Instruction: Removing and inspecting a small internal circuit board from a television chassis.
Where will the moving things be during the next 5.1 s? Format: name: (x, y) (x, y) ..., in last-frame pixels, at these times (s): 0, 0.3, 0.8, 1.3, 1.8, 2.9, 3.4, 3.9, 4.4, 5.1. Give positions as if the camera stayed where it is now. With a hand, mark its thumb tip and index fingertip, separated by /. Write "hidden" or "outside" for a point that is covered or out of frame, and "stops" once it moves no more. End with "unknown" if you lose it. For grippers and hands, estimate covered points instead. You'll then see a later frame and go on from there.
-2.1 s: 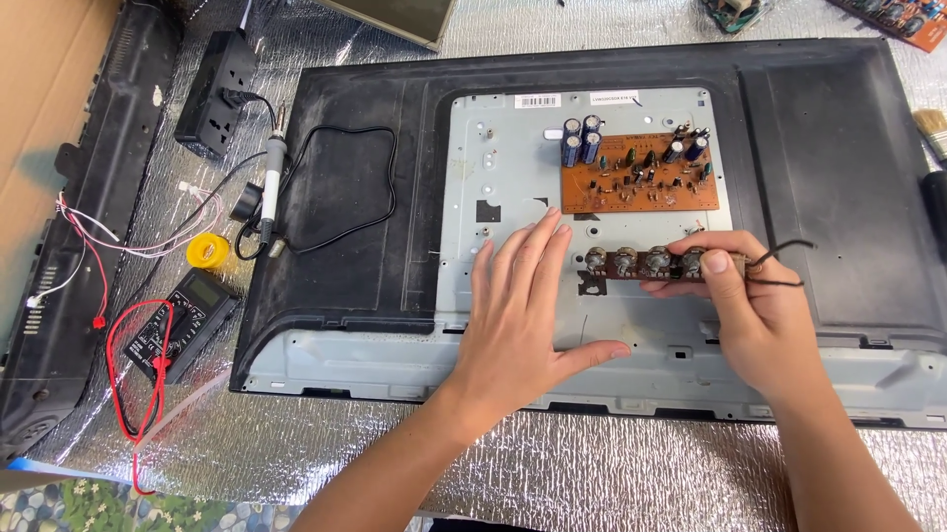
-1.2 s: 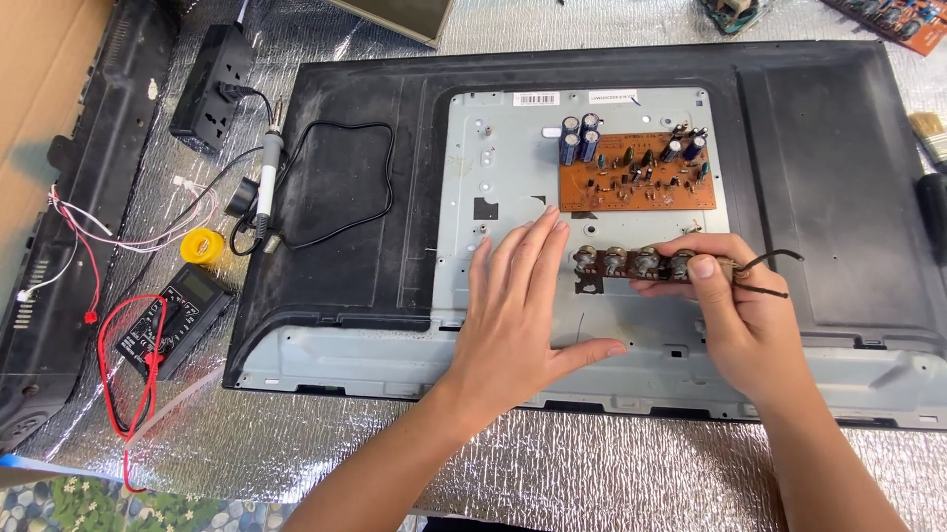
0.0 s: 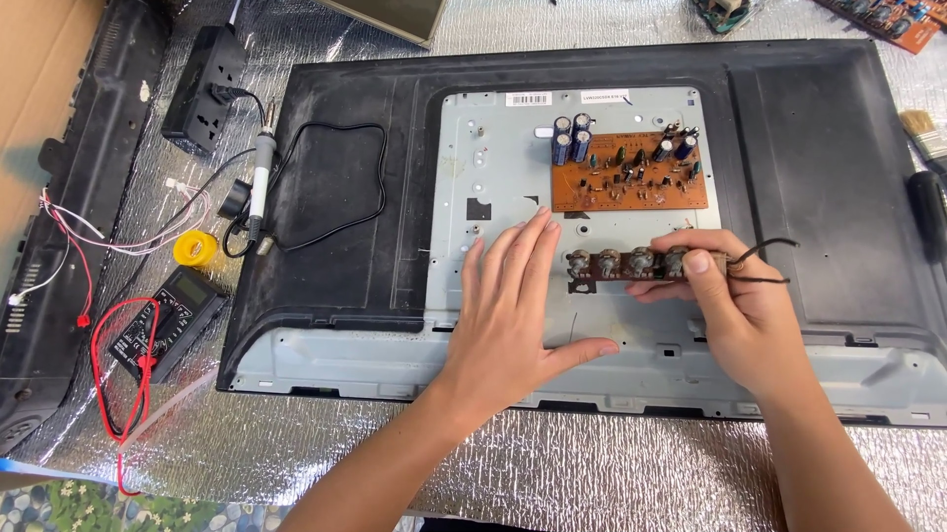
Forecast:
right hand: (692, 256)/(663, 243) (694, 251)/(661, 248) (693, 253)/(661, 249) (691, 257)/(660, 254) (693, 254)/(661, 252) (694, 257)/(660, 252) (684, 256)/(651, 260) stops

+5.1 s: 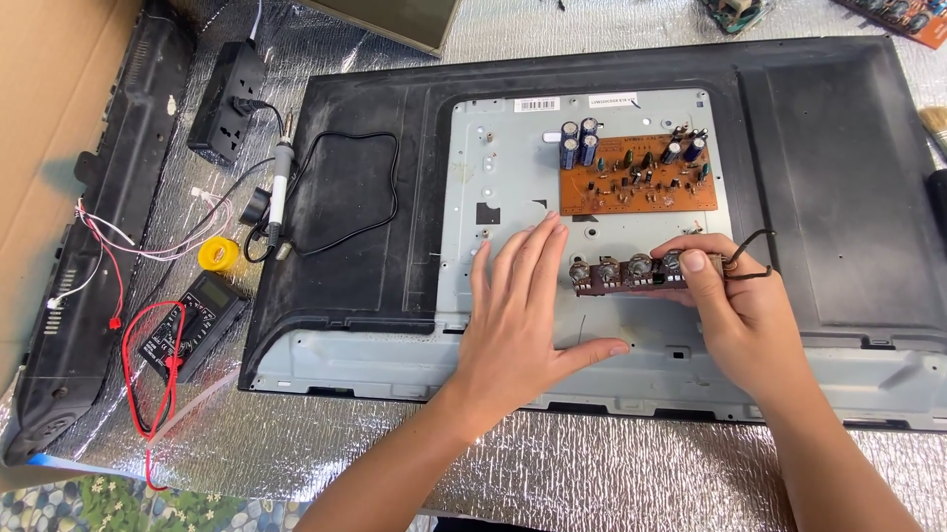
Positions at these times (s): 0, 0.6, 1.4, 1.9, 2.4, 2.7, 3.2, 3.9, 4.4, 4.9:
narrow brown circuit board with potentiometers: (647, 272) (653, 267) (645, 281) (646, 275) (647, 274) (652, 269) (648, 274) (640, 280) (685, 247) (694, 243)
left hand: (628, 351)/(565, 228) (627, 350)/(562, 227) (628, 352)/(562, 226) (629, 349)/(562, 226) (628, 350)/(563, 226) (628, 350)/(561, 225) (627, 350)/(561, 226) (627, 350)/(560, 225) (604, 323)/(556, 225) (580, 292)/(592, 225)
right hand: (691, 253)/(657, 256) (697, 251)/(665, 252) (689, 263)/(659, 262) (690, 257)/(659, 260) (690, 258)/(661, 256) (690, 259)/(661, 258) (692, 256)/(662, 260) (687, 259)/(658, 263) (738, 234)/(705, 235) (758, 236)/(719, 231)

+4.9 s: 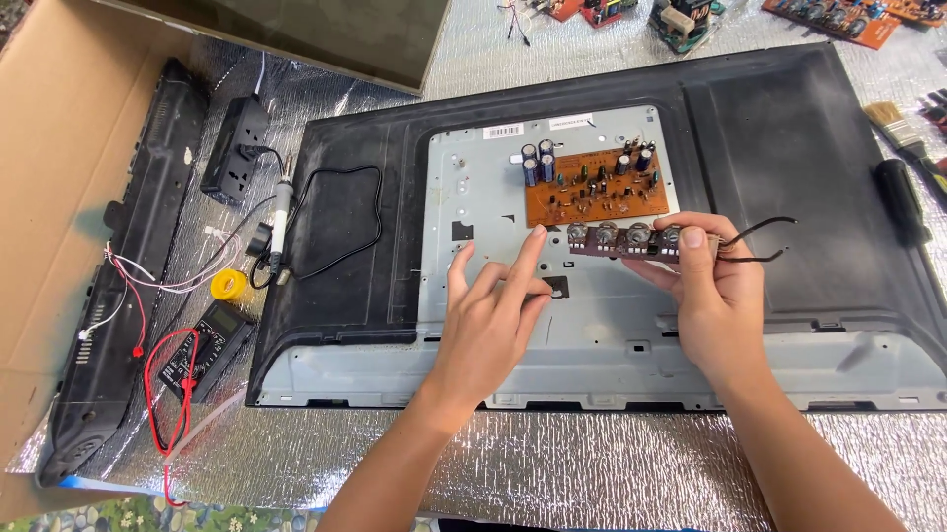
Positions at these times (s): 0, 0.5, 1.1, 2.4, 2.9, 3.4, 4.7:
narrow brown circuit board with potentiometers: (642, 242) (646, 240) (649, 241) (630, 243) (621, 261) (618, 269) (623, 257)
left hand: (543, 294)/(542, 232) (541, 288)/(569, 255) (529, 286)/(513, 236) unknown
right hand: (694, 231)/(664, 230) (702, 234)/(672, 230) (702, 231)/(671, 228) (685, 239)/(659, 230) (665, 255)/(642, 246) (655, 259)/(629, 245) (662, 240)/(641, 245)

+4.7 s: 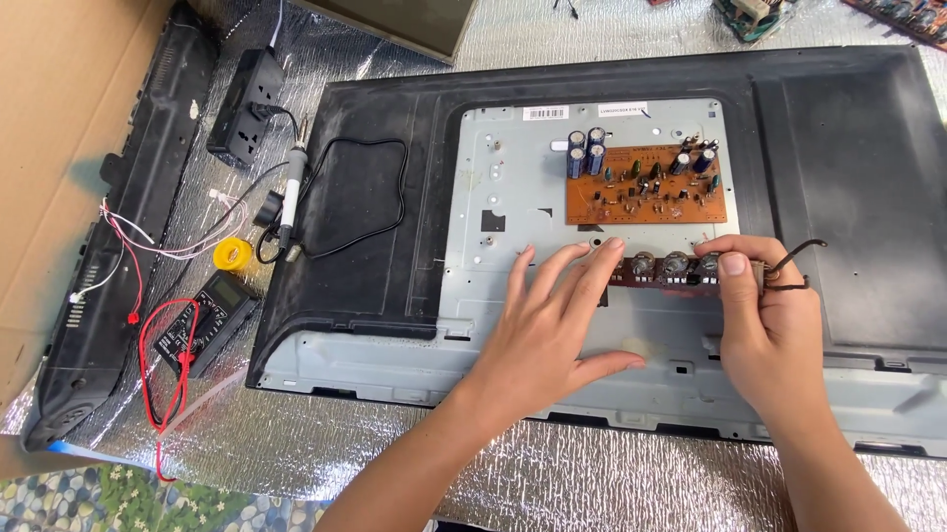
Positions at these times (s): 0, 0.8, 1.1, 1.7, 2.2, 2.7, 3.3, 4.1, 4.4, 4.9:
left hand: (644, 364)/(616, 247) (643, 365)/(609, 246) (643, 365)/(610, 247) (641, 367)/(610, 250) (641, 365)/(619, 253) (639, 365)/(618, 253) (639, 366)/(617, 254) (633, 361)/(617, 271) stops

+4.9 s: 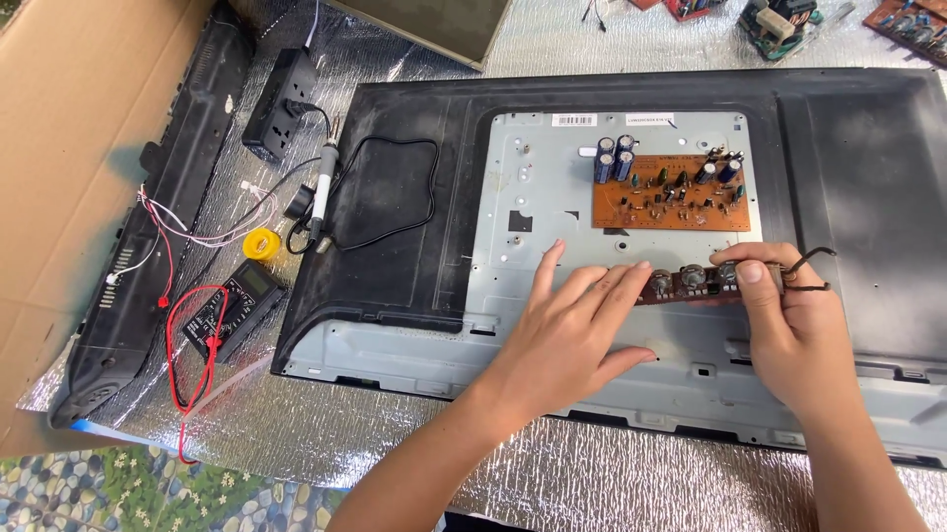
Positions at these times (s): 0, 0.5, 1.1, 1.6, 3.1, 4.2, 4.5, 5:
left hand: (655, 356)/(646, 266) (653, 352)/(647, 265) (651, 354)/(648, 261) (655, 356)/(650, 266) (656, 369)/(652, 262) (654, 376)/(624, 229) (660, 405)/(634, 242) (668, 411)/(650, 251)

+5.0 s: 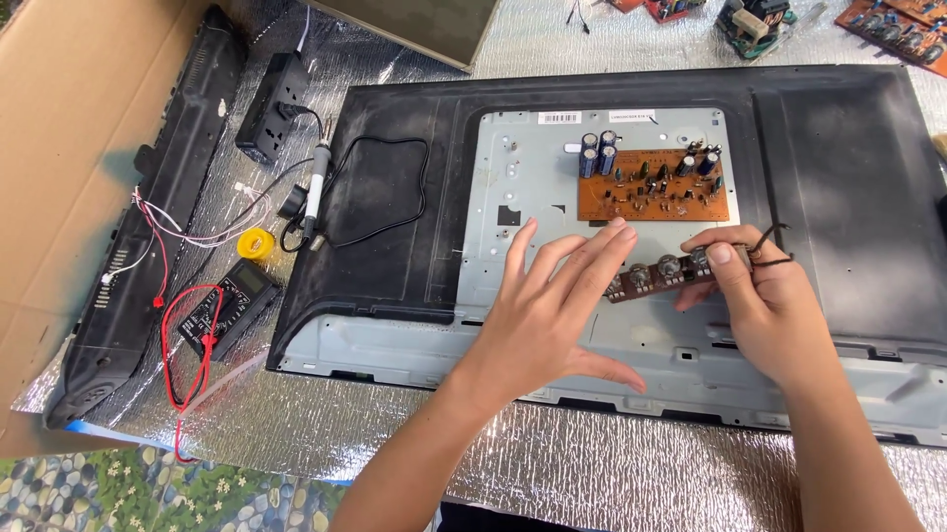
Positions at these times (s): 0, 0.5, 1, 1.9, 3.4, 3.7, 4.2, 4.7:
narrow brown circuit board with potentiometers: (675, 272) (678, 267) (736, 240) (742, 242) (673, 273) (695, 267) (707, 266) (678, 273)
left hand: (651, 394)/(628, 239) (642, 357)/(625, 238) (618, 300)/(637, 237) (542, 236)/(536, 192) (574, 261)/(562, 274) stops
right hand: (720, 245)/(696, 247) (724, 243)/(700, 247) (796, 232)/(765, 228) (805, 236)/(770, 226) (721, 268)/(694, 255) (743, 267)/(716, 252) (754, 266)/(728, 253) (718, 280)/(697, 260)

